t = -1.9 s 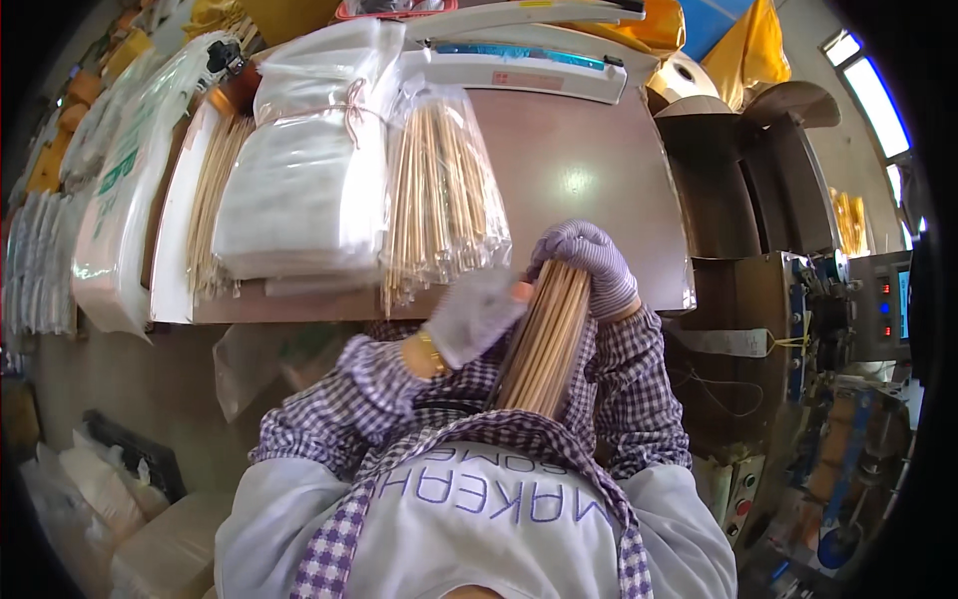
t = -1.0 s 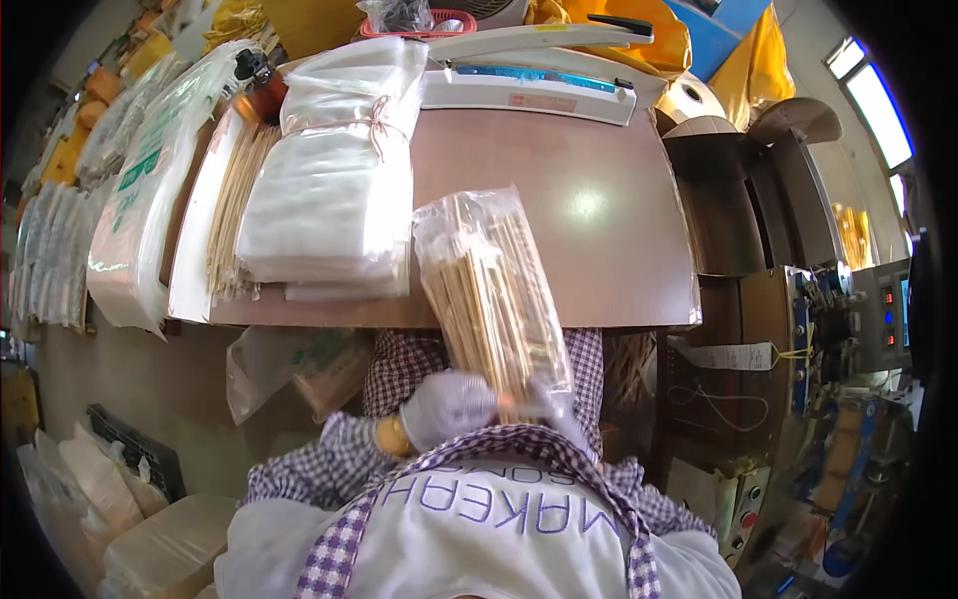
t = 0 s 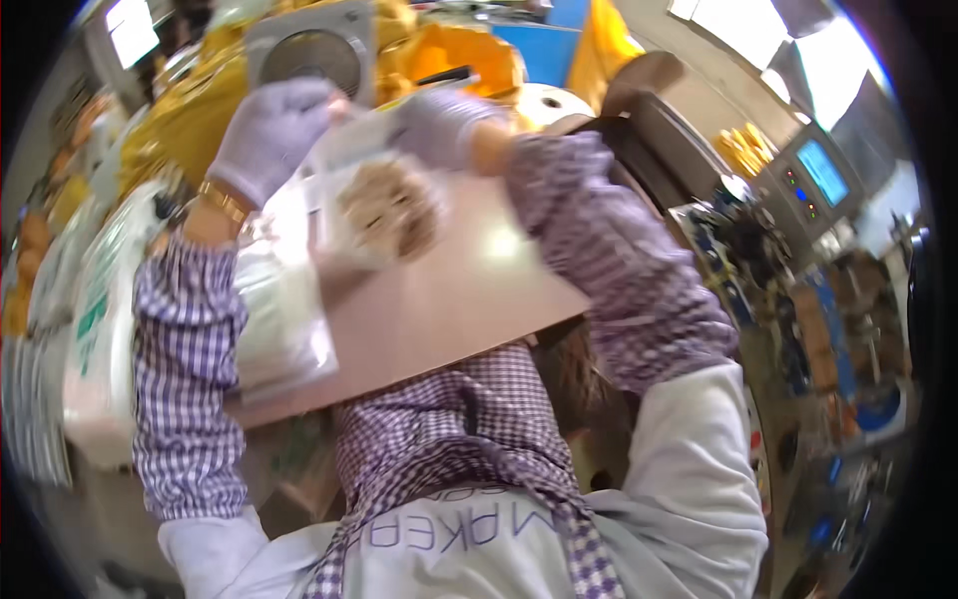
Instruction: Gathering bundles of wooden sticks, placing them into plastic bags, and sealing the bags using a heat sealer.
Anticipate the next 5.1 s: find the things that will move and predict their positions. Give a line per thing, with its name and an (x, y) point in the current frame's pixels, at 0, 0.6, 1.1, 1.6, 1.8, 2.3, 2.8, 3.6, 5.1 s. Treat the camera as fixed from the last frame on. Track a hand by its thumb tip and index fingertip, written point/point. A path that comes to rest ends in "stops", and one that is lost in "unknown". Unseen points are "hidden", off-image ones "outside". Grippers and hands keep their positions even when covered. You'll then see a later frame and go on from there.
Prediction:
clear plastic bag of wooden sticks: (383, 198) (408, 234) (367, 168) (380, 279) (389, 271) (389, 271) (389, 271) (389, 271) (378, 270)
small handful of wrapped wooden sticks: hidden hidden hidden hidden hidden hidden (161, 312) (362, 316) (439, 343)
left hand: (321, 109)/(324, 108) (290, 186)/(288, 196) (255, 108)/(257, 110) (315, 368)/(319, 363) (217, 346)/(215, 339) (197, 337)/(190, 344) (171, 339)/(164, 346) (362, 336)/(364, 331) (404, 321)/(400, 302)
right hand: (418, 151)/(417, 141) (485, 127)/(466, 116) (409, 72)/(402, 68) (471, 316)/(462, 315) (516, 294)/(505, 296) (510, 292)/(504, 292) (515, 273)/(507, 272) (397, 346)/(390, 344) (464, 369)/(472, 348)

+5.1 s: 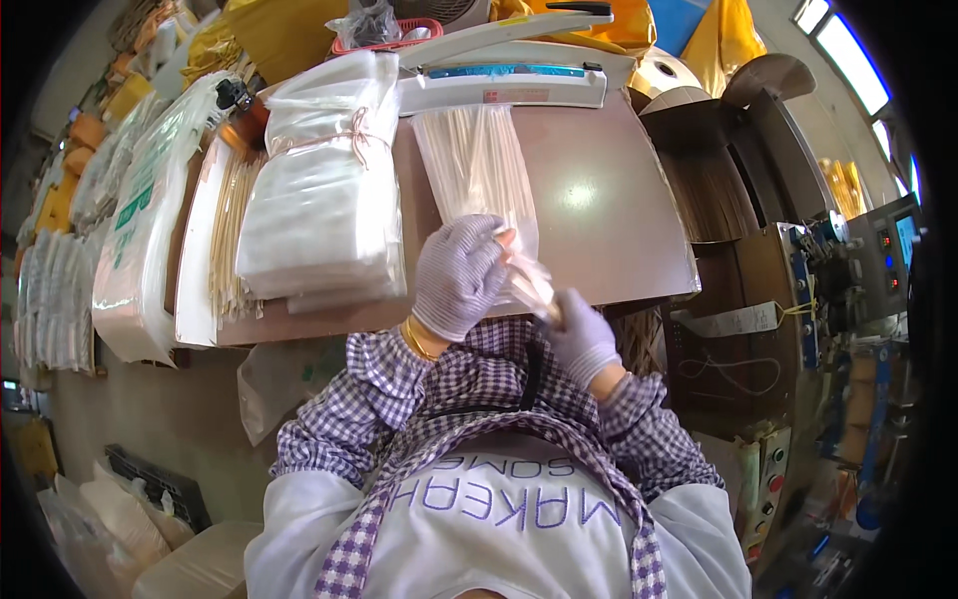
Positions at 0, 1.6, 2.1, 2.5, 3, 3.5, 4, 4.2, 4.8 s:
clear plastic bag of wooden sticks: (479, 187) (481, 201) (476, 196) (478, 198) (478, 192) (493, 76) (538, 108) (538, 129) (547, 178)
left hand: (507, 254)/(507, 231) (494, 283)/(489, 264) (446, 272)/(444, 246) (457, 300)/(424, 281) (471, 284)/(444, 281) outside/(415, 2) outside/(453, 15) outside/(445, 28) (555, 65)/(542, 69)
right hand: (547, 320)/(561, 300) (520, 261)/(512, 264) (547, 234)/(540, 235) (521, 283)/(545, 215) (534, 259)/(546, 203) (578, 29)/(576, 34) (691, 39)/(668, 19) (665, 65)/(649, 57) (613, 65)/(611, 66)

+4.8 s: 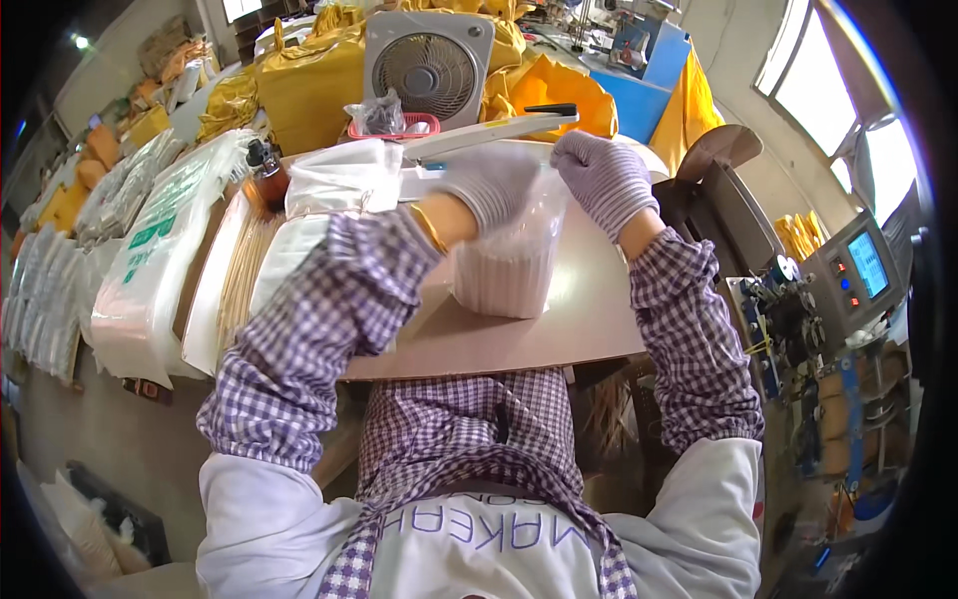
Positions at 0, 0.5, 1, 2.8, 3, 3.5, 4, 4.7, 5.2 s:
clear plastic bag of wooden sticks: (512, 252) (506, 214) (517, 231) (513, 231) (524, 226) (384, 303) (235, 376) (250, 391) hidden
white heat sealer with lever arm: (449, 157) (449, 157) (452, 165) (459, 163) (490, 166) stops
large translucent plastic sack: (282, 412) (282, 412) (282, 412) (282, 412) (277, 426) (226, 434) (259, 455) (247, 447) (161, 464)
left hand: (517, 159)/(508, 162) (427, 131)/(425, 119) (500, 207)/(496, 193) (263, 501)/(263, 499) (240, 497)/(240, 500) (224, 463)/(229, 464) (212, 457)/(199, 463) (207, 433)/(214, 436) (153, 465)/(153, 453)
right hand: (559, 157)/(560, 157) (571, 126)/(569, 129) (563, 107)/(577, 86) (531, 175)/(548, 140) (509, 198)/(538, 183) (409, 277)/(400, 270) (233, 385)/(226, 353) (252, 397)/(242, 368) (294, 432)/(295, 427)

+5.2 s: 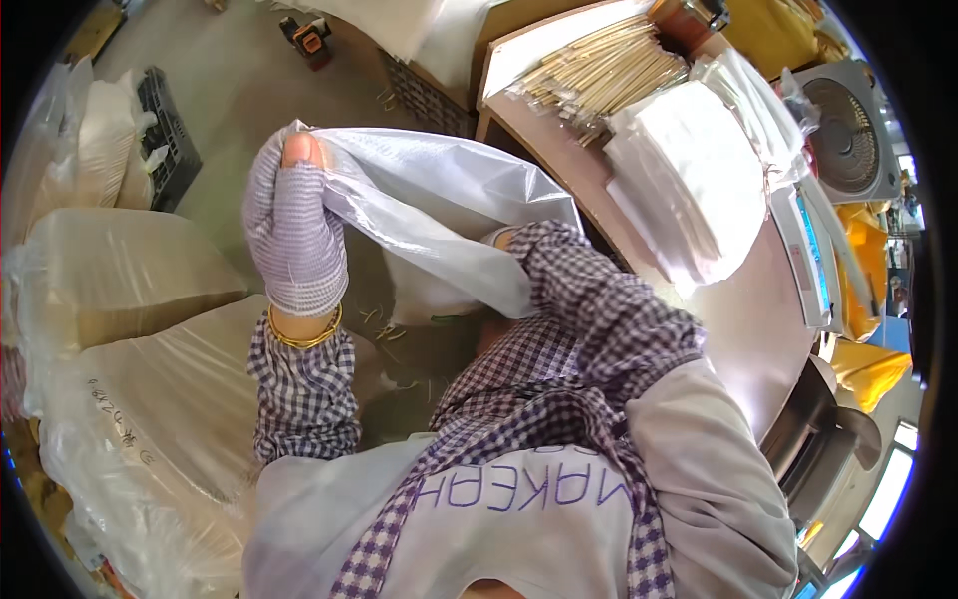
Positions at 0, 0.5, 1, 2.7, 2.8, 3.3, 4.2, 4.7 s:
large translucent plastic sack: (442, 217) (481, 162) hidden (592, 185) stops
large bundle of wrapped wooden sticks: hidden hidden hidden (744, 330) (760, 346) (760, 346) (740, 304) (747, 306)
few loose wrapped sticks: hidden hidden hidden (781, 371) (794, 358) (888, 375) (754, 359) (777, 378)
wrapped pair of wooden sticks: hidden hidden hidden (848, 388) (848, 388) (831, 309) (786, 300) (786, 300)
left hand: (300, 134)/(315, 115) (298, 85)/(313, 83) (741, 415)/(749, 404) (754, 279)/(762, 249) (793, 321)/(811, 304) (782, 275)/(783, 271) (741, 256)/(728, 219) (720, 261)/(717, 220)
right hand: (478, 224)/(476, 215) (567, 216)/(559, 187) (774, 419)/(786, 423) (770, 404)/(787, 395) (774, 400)/(781, 394) (844, 382)/(861, 384) (765, 330)/(765, 329) (760, 455)/(757, 457)

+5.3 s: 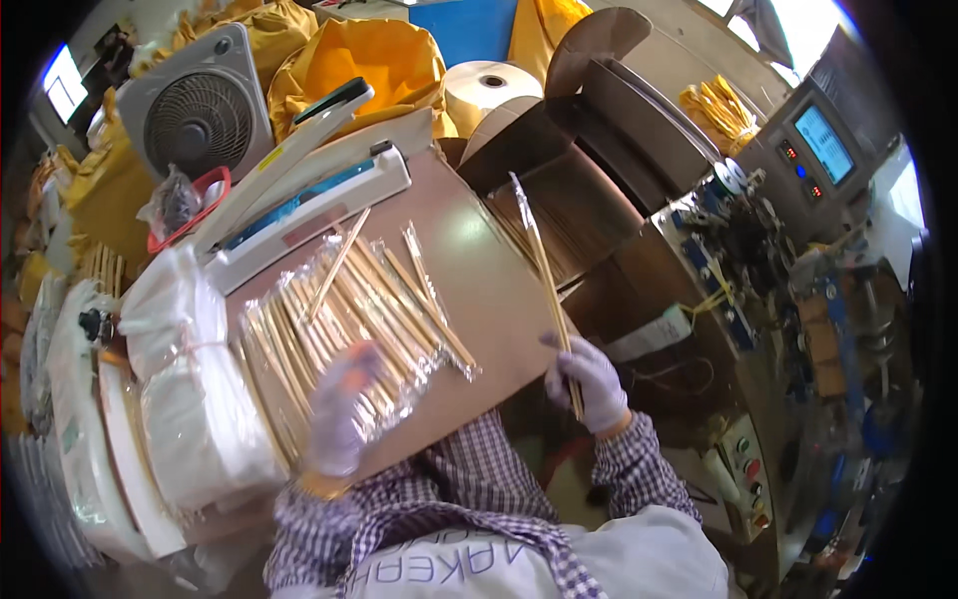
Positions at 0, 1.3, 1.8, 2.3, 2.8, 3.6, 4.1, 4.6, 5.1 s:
large bundle of wrapped wooden sticks: (337, 341) (337, 341) (337, 341) (337, 341) (337, 341) (343, 344) (347, 350) (306, 368) (313, 426)
few loose wrapped sticks: (431, 299) (431, 299) (425, 320) hidden hidden hidden hidden hidden hidden
wrapped pair of wooden sticks: (338, 265) (338, 265) (338, 265) (338, 265) (338, 265) (349, 244) hidden hidden hidden
wrapped pair of wooden sticks: (548, 292) (546, 421) hidden hidden hidden hidden hidden hidden hidden
thin clear stick wrappers: hidden hidden hidden (518, 170) (427, 22) hidden hidden hidden hidden
left hand: (350, 370)/(358, 345) (491, 352)/(494, 345) (435, 310)/(437, 283) (427, 353)/(425, 322) (432, 355)/(432, 320) (281, 368)/(248, 366) (292, 332)/(286, 341) (268, 399)/(269, 350) (332, 488)/(309, 437)
right hand: (567, 350)/(546, 339) (551, 450)/(541, 439) (545, 225)/(544, 209) (531, 172)/(531, 168) (452, 30)/(454, 31) (356, 264)/(365, 249) (313, 336)/(348, 312) (271, 384)/(282, 315) (294, 537)/(249, 382)

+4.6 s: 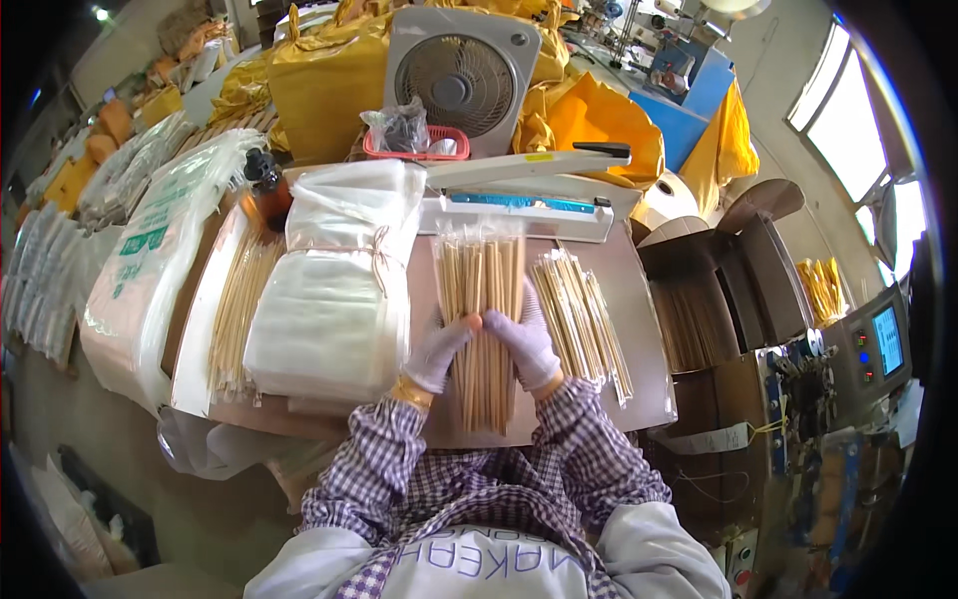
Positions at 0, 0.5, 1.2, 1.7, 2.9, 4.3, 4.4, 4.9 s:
large bundle of wrapped wooden sticks: (482, 326) (496, 372) (487, 458) (458, 462) (459, 395) (453, 368) stops
bundle of wrapped wooden sticks: (581, 322) (581, 322) (581, 322) (581, 322) (581, 322) (550, 466) (537, 468) (483, 471)
clear plastic bag: hidden hidden (338, 341) (392, 363) (456, 343) (453, 371) (453, 371) (451, 352)
left hand: (478, 327)/(469, 292) (471, 432)/(491, 377) (332, 338)/(322, 333) (401, 358)/(398, 352) (451, 410)/(441, 413) (558, 445)/(558, 439) (528, 466)/(518, 430) (450, 373)/(449, 374)
right hand: (489, 317)/(506, 273) (485, 446)/(549, 297) (472, 395)/(462, 395) (404, 391)/(402, 388) (494, 405)/(484, 392) (571, 390)/(565, 355) (553, 386)/(543, 382) (453, 397)/(443, 394)

